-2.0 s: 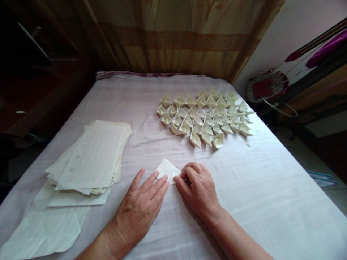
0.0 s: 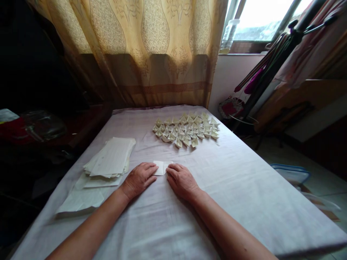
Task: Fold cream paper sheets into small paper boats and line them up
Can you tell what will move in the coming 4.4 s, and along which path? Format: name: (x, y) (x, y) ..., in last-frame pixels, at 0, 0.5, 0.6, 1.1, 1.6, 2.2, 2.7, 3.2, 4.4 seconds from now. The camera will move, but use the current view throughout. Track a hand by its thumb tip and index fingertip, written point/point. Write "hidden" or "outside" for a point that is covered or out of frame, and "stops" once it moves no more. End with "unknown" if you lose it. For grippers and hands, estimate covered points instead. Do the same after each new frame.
left hand: (155, 177)/(159, 170) (158, 178)/(159, 181) (161, 180)/(162, 180) (160, 176)/(159, 178) (160, 174)/(159, 173) (160, 174)/(159, 172) (160, 174)/(159, 171) (159, 174)/(162, 175) (159, 175)/(162, 174)
right hand: (168, 176)/(165, 174) (165, 177)/(164, 178) (165, 178)/(165, 181) (166, 178)/(164, 180) (170, 179)/(166, 178) (169, 179)/(162, 172) (168, 180)/(162, 173) (168, 179)/(161, 174) (167, 168)/(164, 169)

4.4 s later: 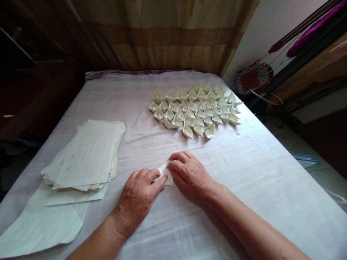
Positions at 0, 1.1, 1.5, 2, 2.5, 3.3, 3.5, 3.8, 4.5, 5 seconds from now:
left hand: (161, 182)/(166, 178) (157, 196)/(168, 186) (156, 196)/(167, 186) (156, 196)/(169, 186) (158, 197)/(169, 186) (163, 194)/(171, 182) (162, 193)/(171, 181) (162, 193)/(171, 182) (162, 193)/(170, 181) (155, 178)/(164, 169)
right hand: (172, 169)/(167, 170) (175, 174)/(177, 176) (175, 172)/(178, 177) (174, 172)/(178, 177) (174, 171)/(178, 177) (173, 171)/(177, 176) (173, 172)/(177, 175) (173, 172)/(176, 172) (183, 167)/(183, 169) (176, 187)/(170, 184)

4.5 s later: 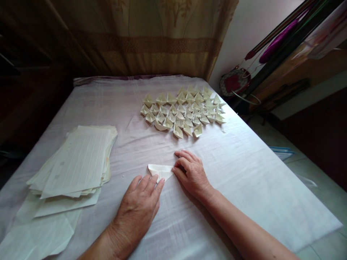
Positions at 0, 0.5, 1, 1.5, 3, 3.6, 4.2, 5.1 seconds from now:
left hand: (157, 193)/(163, 181) (148, 178)/(157, 170) (157, 185)/(156, 186) (159, 179)/(156, 181) (156, 178)/(154, 178) (157, 178)/(157, 178) (151, 179)/(152, 181) (155, 199)/(161, 184)
right hand: (175, 166)/(175, 168) (169, 185)/(163, 183) (168, 189)/(165, 187) (167, 185)/(166, 186) (169, 192)/(160, 185) (169, 194)/(159, 186) (169, 193)/(160, 188) (171, 200)/(162, 190)

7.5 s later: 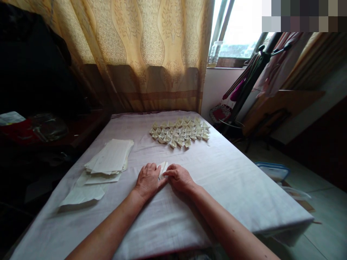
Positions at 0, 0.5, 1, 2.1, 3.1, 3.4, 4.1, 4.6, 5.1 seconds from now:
small folded cream paper: (163, 169) (161, 169) (155, 170) (155, 170) (155, 171) (155, 171) (156, 169) (158, 163) (159, 163)
left hand: (166, 177)/(161, 170) (159, 178)/(157, 175) (149, 173)/(153, 170) (148, 170)/(147, 172) (144, 171)/(149, 172) (143, 169)/(148, 171) (154, 172)/(155, 164) (155, 164)/(157, 160) (156, 163)/(156, 165)
right hand: (169, 176)/(162, 176) (167, 174)/(163, 168) (161, 174)/(158, 173) (162, 168)/(162, 168) (164, 168)/(163, 169) (164, 168)/(163, 169) (162, 169)/(163, 169) (164, 163)/(162, 164) (162, 166)/(160, 164)

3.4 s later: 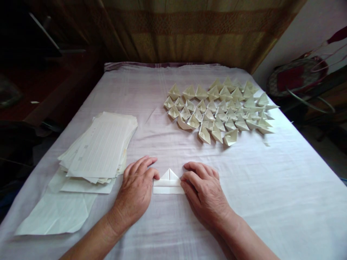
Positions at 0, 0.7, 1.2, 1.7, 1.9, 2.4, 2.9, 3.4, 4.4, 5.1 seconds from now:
small folded cream paper: (169, 183) (171, 180) (177, 178) (178, 183) (178, 184) (176, 180) (173, 178) stops
left hand: (148, 176)/(157, 179) (167, 180)/(169, 171) (170, 177)/(175, 172) (173, 181)/(173, 183) (174, 183)/(174, 178) (168, 185)/(172, 185) (162, 186)/(161, 188) (160, 182)/(157, 186) (161, 181)/(158, 185) (162, 182)/(165, 181)
right hand: (184, 180)/(182, 181) (180, 182)/(182, 182) (189, 182)/(185, 184) (185, 191)/(183, 191) (191, 185)/(185, 189) (183, 181)/(182, 185) (185, 183)/(183, 185) (185, 177)/(188, 183) (185, 176)/(188, 182) (174, 180)/(182, 179)

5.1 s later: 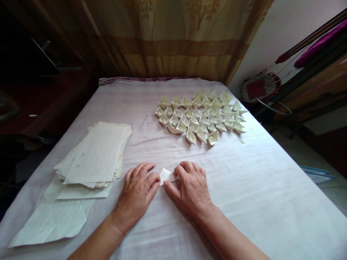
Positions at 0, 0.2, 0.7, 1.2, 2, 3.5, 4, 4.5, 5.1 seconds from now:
small folded cream paper: (166, 176) (167, 176) (168, 176) (164, 177) (164, 187) (169, 204) (169, 207) (169, 208) (162, 202)
left hand: (157, 182)/(159, 182) (157, 182)/(159, 182) (164, 179)/(160, 183) (149, 183)/(150, 179) (156, 189)/(158, 188) (164, 208)/(163, 200) (173, 213)/(169, 210) (172, 215)/(166, 214) (170, 213)/(159, 215)
right hand: (167, 179)/(175, 178) (168, 178)/(175, 177) (181, 174)/(183, 176) (181, 173)/(179, 172) (174, 191)/(172, 190) (178, 213)/(175, 206) (175, 214)/(174, 208) (175, 214)/(173, 209) (174, 205)/(174, 211)

